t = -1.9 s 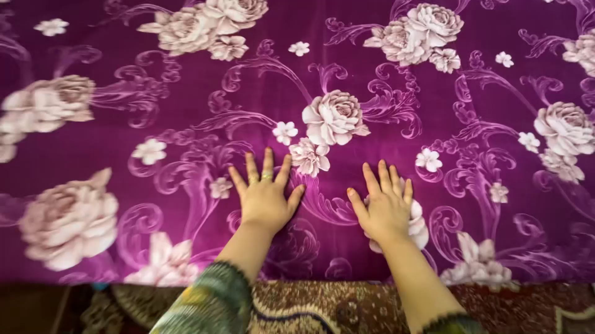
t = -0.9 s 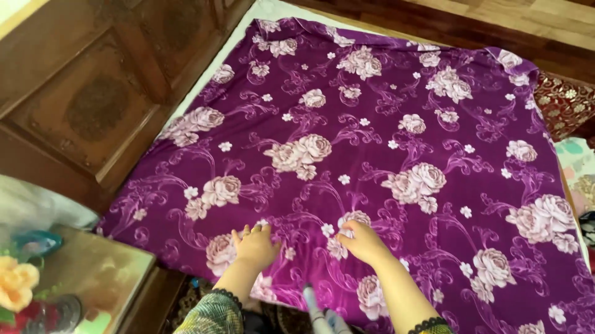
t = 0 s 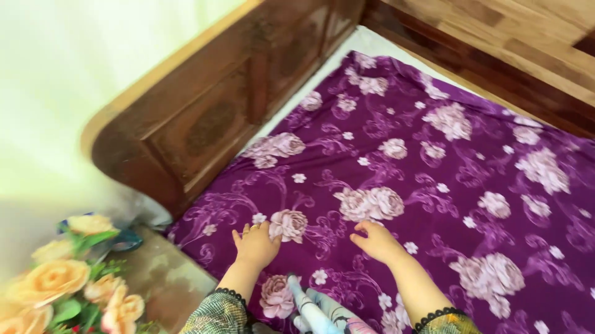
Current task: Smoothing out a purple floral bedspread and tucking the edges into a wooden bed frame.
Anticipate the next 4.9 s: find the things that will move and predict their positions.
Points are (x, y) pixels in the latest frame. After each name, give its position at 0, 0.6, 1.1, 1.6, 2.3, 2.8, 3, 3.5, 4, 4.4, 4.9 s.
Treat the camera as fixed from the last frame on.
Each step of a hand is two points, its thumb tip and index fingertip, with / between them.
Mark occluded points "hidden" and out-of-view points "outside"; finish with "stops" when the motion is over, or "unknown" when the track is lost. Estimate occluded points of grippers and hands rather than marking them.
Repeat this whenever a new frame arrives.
purple floral bedspread: (400, 199) (400, 199) (400, 199) (287, 176) (272, 171) (269, 169) (268, 174) (269, 175) (267, 178) (260, 185) (266, 183)
left hand: (278, 239)/(264, 225) (281, 200)/(265, 190) (279, 190)/(267, 180) (271, 181)/(259, 170) (268, 172)/(258, 161) (259, 167)/(247, 156) (252, 164)/(239, 155) (245, 160)/(237, 160) (236, 164)/(228, 166) (219, 187)/(201, 187) (221, 188)/(204, 186)
right hand: (353, 237)/(357, 228) (315, 181)/(319, 176) (286, 142)/(288, 145) (265, 131)/(271, 136) (272, 116)/(271, 117) (261, 141)/(257, 137) (250, 153)/(247, 146) (250, 153)/(248, 145) (243, 155)/(254, 150) (240, 158)/(253, 151) (269, 181)/(259, 168)

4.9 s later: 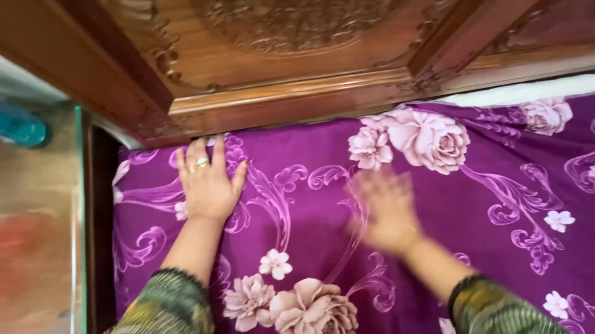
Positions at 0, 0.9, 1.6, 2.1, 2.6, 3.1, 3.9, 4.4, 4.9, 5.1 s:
purple floral bedspread: (339, 223) (523, 177) outside outside outside (559, 169) (536, 159) (527, 161) (527, 165) (537, 169)
left hand: (247, 164)/(219, 135) (462, 205)/(441, 132) (468, 189)/(442, 124) (461, 187)/(439, 123) (487, 105)/(486, 75) (482, 109)/(481, 84) (496, 104)/(467, 105) (485, 147)/(498, 121) (491, 136)/(501, 106) (492, 138)/(504, 108)
right hand: (349, 219)/(353, 179) (574, 89)/(560, 108) outside/(583, 100) (573, 82)/(576, 77) (555, 89)/(586, 61) (530, 91)/(541, 76) (511, 98)/(517, 99) (493, 105)/(514, 94) (527, 126)/(562, 110) (543, 111)/(575, 97)

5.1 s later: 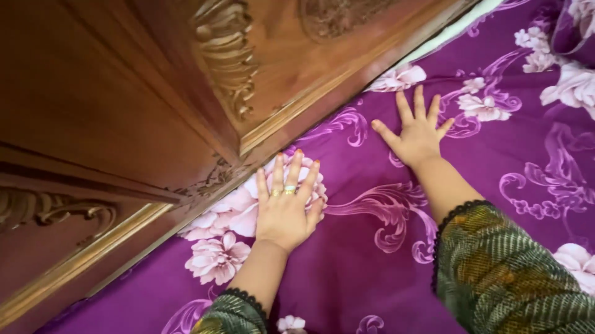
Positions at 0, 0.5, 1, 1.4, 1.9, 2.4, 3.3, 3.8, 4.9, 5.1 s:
purple floral bedspread: (390, 204) (506, 159) (477, 162) (458, 156) (439, 169) (508, 191) (483, 168) (561, 127) outside outside
left hand: (321, 203)/(316, 164) (457, 230)/(468, 194) (452, 144)/(468, 113) (458, 186)/(458, 145) (416, 212)/(424, 169) (442, 170)/(451, 128) (461, 138)/(471, 102) (525, 132)/(526, 48) (481, 114)/(467, 93) (482, 114)/(468, 91)
right hand: (374, 128)/(402, 92) (414, 110)/(418, 86) (454, 157)/(482, 135) (474, 119)/(500, 97) (475, 117)/(501, 96) outside (537, 107)/(572, 103) (544, 96)/(568, 78) (554, 83)/(576, 63) (556, 81)/(579, 62)

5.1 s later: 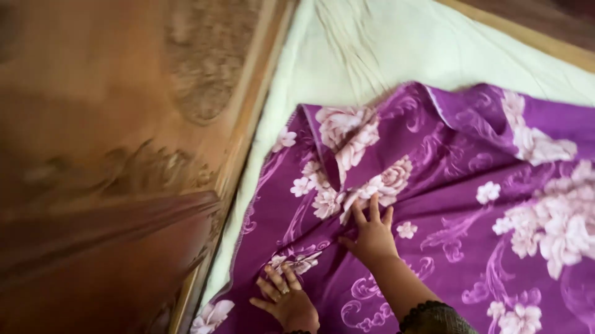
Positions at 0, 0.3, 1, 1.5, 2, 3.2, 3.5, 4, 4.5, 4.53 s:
purple floral bedspread: (418, 218) (423, 230) (356, 226) (335, 256) (335, 258) (323, 244) (316, 259) (309, 261) (301, 270) (300, 269)
left hand: (300, 295)/(283, 262) (299, 297)/(283, 269) (334, 328)/(319, 301) (257, 292)/(232, 265) (229, 285)/(222, 271) (237, 322)/(202, 310) (238, 309)/(199, 299) (244, 303)/(211, 295) (233, 329)/(206, 315) (241, 332)/(217, 315)
right hand: (342, 241)/(356, 199) (345, 250)/(356, 210) (373, 31)/(353, 31) (319, 153)/(271, 125) (357, 158)/(354, 145) (270, 298)/(247, 283) (254, 231)/(236, 206) (250, 255)/(243, 208) (242, 254)/(231, 197) (242, 254)/(233, 197)

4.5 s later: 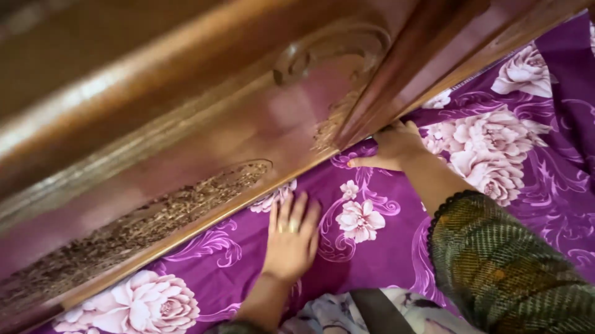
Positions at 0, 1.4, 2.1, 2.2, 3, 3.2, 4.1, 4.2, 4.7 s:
purple floral bedspread: (390, 218) (499, 211) outside outside outside outside outside outside (590, 160)
left hand: (309, 224)/(305, 195) (467, 204)/(475, 168) (522, 160)/(532, 132) (523, 158)/(528, 132) (533, 142)/(543, 113) (539, 146)/(543, 129) outside outside outside
right hand: (352, 170)/(370, 128) (500, 158)/(508, 134) (540, 171)/(572, 145) (545, 167)/(574, 145) (540, 167)/(547, 149) (590, 169)/(588, 147) outside outside outside

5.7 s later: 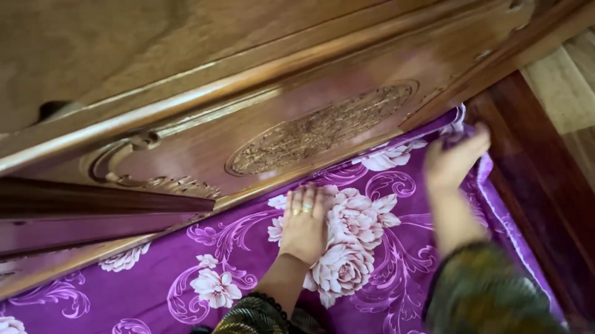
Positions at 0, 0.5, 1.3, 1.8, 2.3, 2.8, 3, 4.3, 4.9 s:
purple floral bedspread: (335, 250) (336, 260) (333, 262) (330, 257) (332, 254) (332, 262) (338, 257) (358, 238) (346, 238)
left hand: (325, 220)/(320, 189) (298, 219)/(287, 194) (301, 202)/(299, 185) (307, 204)/(304, 190) (322, 212)/(306, 188) (331, 208)/(305, 185) (333, 198)/(307, 182) (330, 192)/(311, 185) (294, 284)/(303, 246)
right hand: (443, 142)/(472, 129) (352, 190)/(356, 165) (364, 171)/(367, 164) (362, 169)/(367, 160) (354, 181)/(361, 168) (357, 172)/(375, 165) (365, 180)/(383, 161) (395, 152)/(430, 132) (398, 160)/(441, 143)

